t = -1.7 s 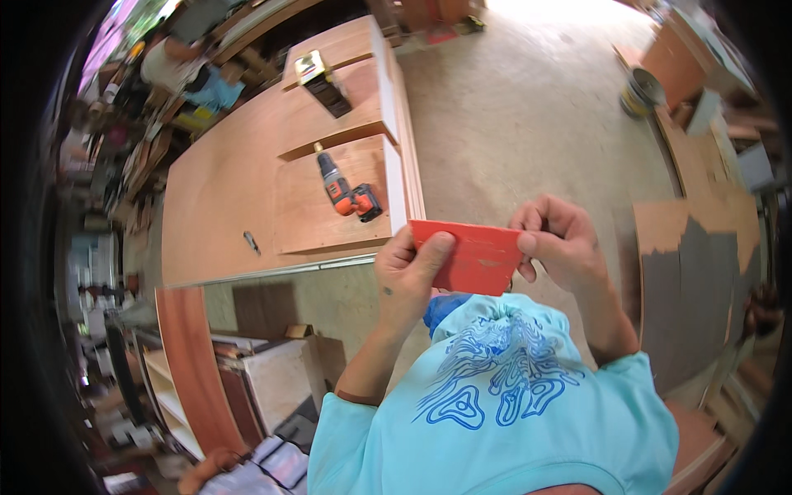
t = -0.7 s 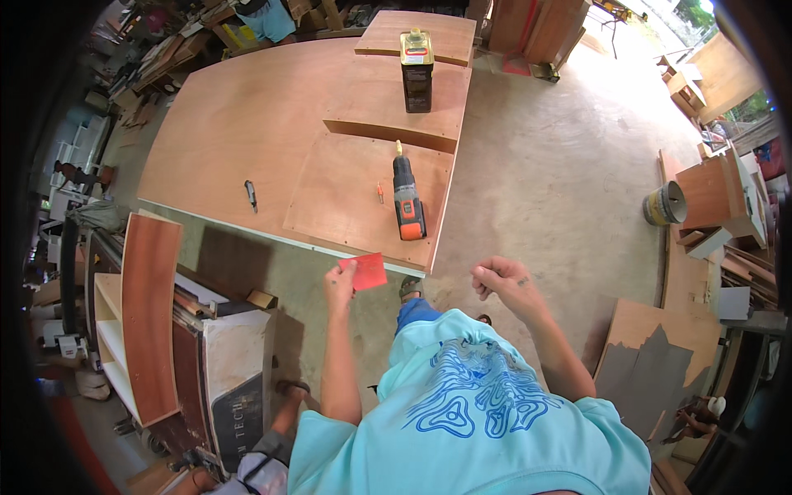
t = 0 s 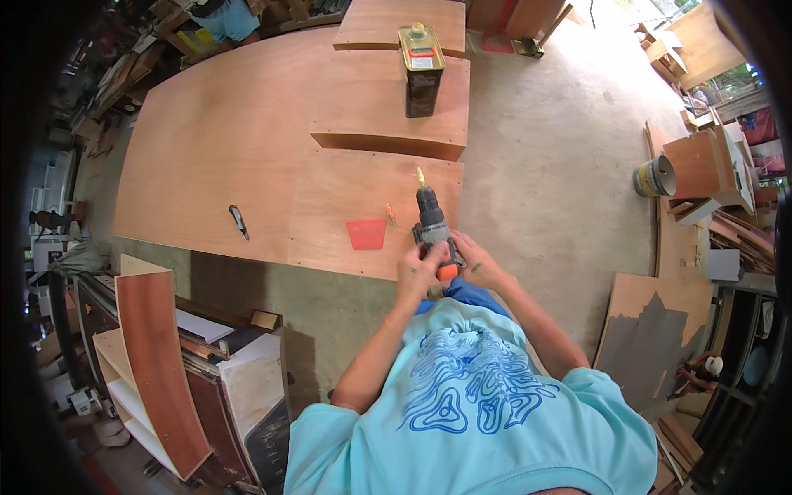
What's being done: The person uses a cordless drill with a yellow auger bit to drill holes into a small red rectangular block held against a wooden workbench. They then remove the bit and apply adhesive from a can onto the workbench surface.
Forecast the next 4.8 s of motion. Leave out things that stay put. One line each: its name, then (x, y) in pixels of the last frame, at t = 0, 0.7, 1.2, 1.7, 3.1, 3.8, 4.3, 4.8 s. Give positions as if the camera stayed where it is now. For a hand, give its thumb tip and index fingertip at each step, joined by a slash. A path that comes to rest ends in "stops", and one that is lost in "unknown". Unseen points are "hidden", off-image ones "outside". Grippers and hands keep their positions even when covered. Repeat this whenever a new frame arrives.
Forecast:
left hand: (437, 244)/(433, 250) (446, 269)/(429, 258) (442, 268)/(417, 255) (445, 264)/(419, 246) (435, 203)/(428, 209) (439, 203)/(439, 205) (438, 200)/(440, 205) (450, 235)/(440, 239)
right hand: (450, 274)/(444, 239) (429, 274)/(416, 245) (429, 278)/(410, 247) (431, 277)/(415, 244) (429, 274)/(423, 245) (432, 266)/(420, 248) (429, 271)/(420, 249) (446, 261)/(421, 250)

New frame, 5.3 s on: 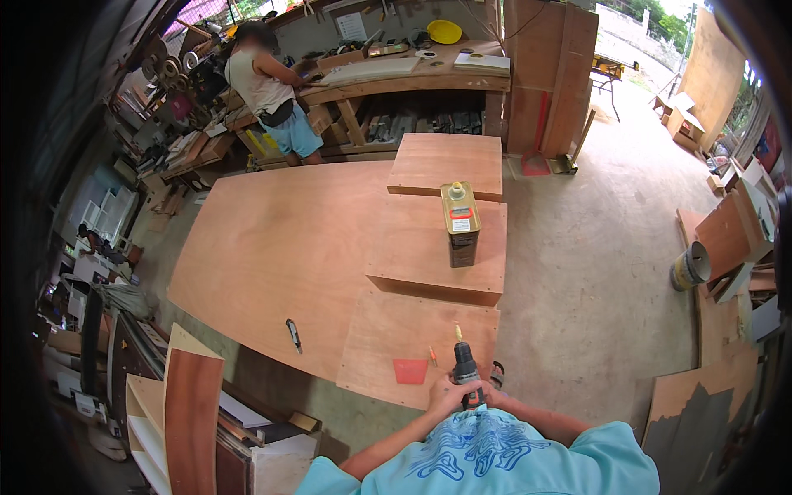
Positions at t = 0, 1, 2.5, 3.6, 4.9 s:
orange and black cordless drill: (468, 376) (468, 380) (469, 383) (470, 392) (479, 408)
left hand: (480, 382)/(466, 378) (474, 344)/(476, 347) (467, 345)/(469, 348) (467, 355)/(465, 358) (475, 400)/(460, 396)
right hand: (481, 397)/(457, 384) (468, 391)/(459, 383) (473, 393)/(459, 385) (438, 299)/(441, 304) (432, 352)/(438, 357)

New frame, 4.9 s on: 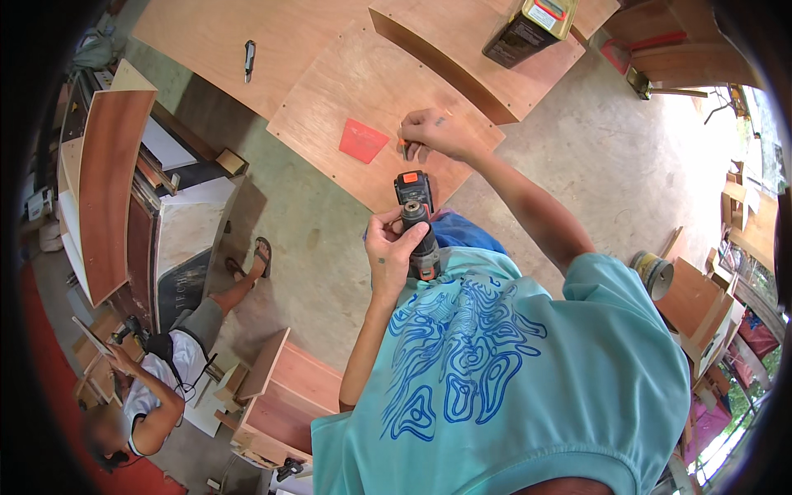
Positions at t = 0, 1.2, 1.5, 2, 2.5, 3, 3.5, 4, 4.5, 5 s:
screwdriver bit with orange collar: (407, 146) (398, 183) (402, 183) (407, 184) (406, 186) (406, 185) (402, 187) (409, 185) (410, 186) (418, 195)
left hand: (421, 227)/(405, 208) (427, 209)/(408, 202) (424, 218)/(415, 203) (423, 213)/(403, 207) (424, 214)/(403, 206) (426, 216)/(404, 198) (426, 214)/(406, 202) (420, 208)/(409, 198) (426, 214)/(409, 204) (430, 231)/(420, 209)
right hand: (400, 133)/(404, 143) (398, 172)/(397, 179) (402, 171)/(401, 180) (404, 174)/(402, 182) (405, 175)/(404, 181) (408, 175)/(409, 179) (407, 177)/(407, 178) (403, 170)/(404, 170) (417, 178)/(414, 178) (418, 184)/(419, 187)

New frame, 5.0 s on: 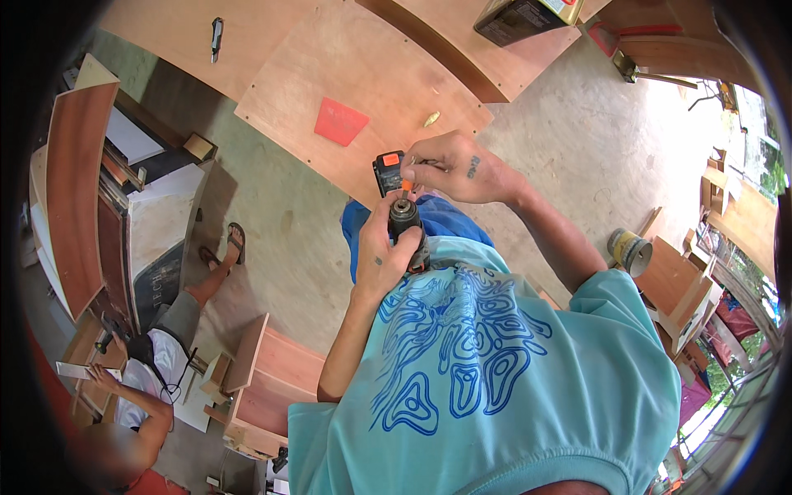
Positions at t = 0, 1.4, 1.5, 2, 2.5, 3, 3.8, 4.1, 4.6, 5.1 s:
orange and black cordless drill: (407, 231) (376, 179) (377, 180) (378, 187) (375, 179) (374, 171) (373, 173) (374, 171) (384, 175) (400, 173)
screwdriver bit with orange collar: (406, 186) (332, 103) (337, 102) (337, 105) (359, 92) (360, 100) hidden hidden (372, 98) (381, 93)
left hand: (420, 224)/(406, 198) (350, 99)/(359, 104) (352, 95)/(360, 100) (349, 98)/(354, 110) (372, 95)/(378, 103) (352, 67)/(379, 92) (357, 73)/(380, 90) (372, 73)/(384, 92) (401, 113)/(394, 125) (401, 120)/(403, 128)
right hand: (409, 176)/(409, 177) (410, 202)/(395, 162) (401, 206)/(387, 163) (382, 210)/(386, 170) (367, 215)/(386, 177) (363, 204)/(369, 162) (362, 200)/(366, 168) (362, 201)/(367, 166) (385, 161)/(374, 160) (399, 161)/(385, 166)

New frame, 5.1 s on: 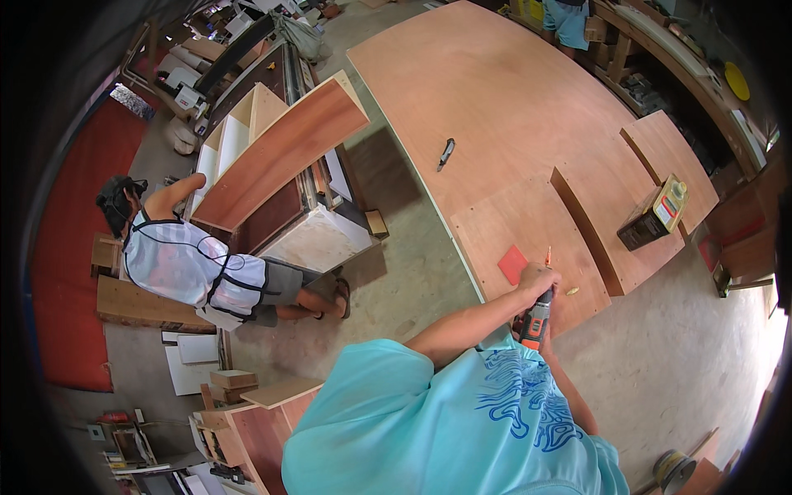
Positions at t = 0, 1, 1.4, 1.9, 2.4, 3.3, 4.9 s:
orange and black cordless drill: (536, 321) (468, 351) (348, 402) (264, 450) (193, 453) (200, 445) hidden
screwdriver bit with orange collar: (548, 259) (443, 300) (328, 380) (256, 455) (181, 455) (217, 429) hidden
left hand: (557, 280)/(556, 285) (462, 316)/(462, 319) (342, 375)/(343, 378) (262, 444)/(262, 445) (189, 449)/(188, 450) (215, 431)/(213, 432) (540, 308)/(542, 293)
right hand: (536, 315)/(524, 316) (481, 333)/(477, 335) (411, 368)/(391, 351) (433, 334)/(433, 323) (322, 325)/(320, 321) (379, 396)/(386, 383) (383, 444)/(389, 445)

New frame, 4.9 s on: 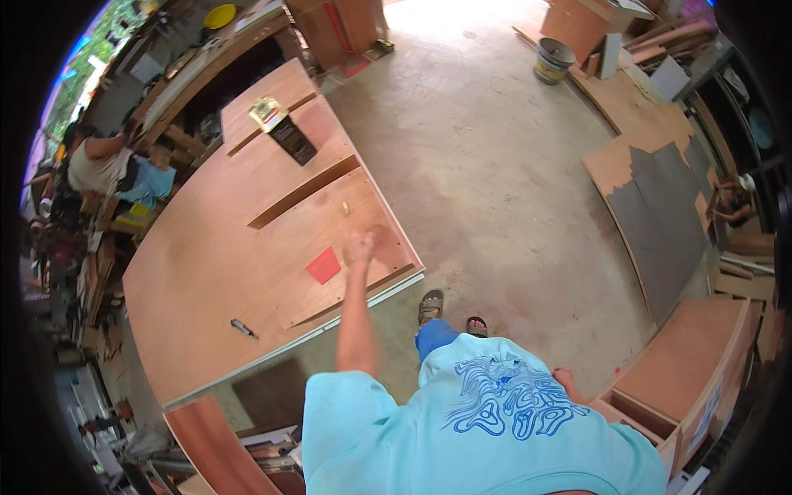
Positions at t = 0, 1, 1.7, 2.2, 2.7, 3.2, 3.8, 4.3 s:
yellow drill bit: (345, 208) hidden (641, 402) (701, 293) (641, 142) (549, 60) (459, 8) outside
left hand: (374, 237)/(361, 235) (500, 289)/(504, 281) (634, 391)/(630, 384) (660, 299)/(672, 281) (615, 165)/(616, 156) (539, 74)/(537, 73) (457, 21)/(455, 23) outside
right hand: (548, 376)/(549, 369) (507, 348)/(516, 341) (629, 396)/(632, 387) (678, 298)/(676, 288) (622, 167)/(621, 158) (538, 82)/(538, 79) (459, 30)/(458, 25) outside

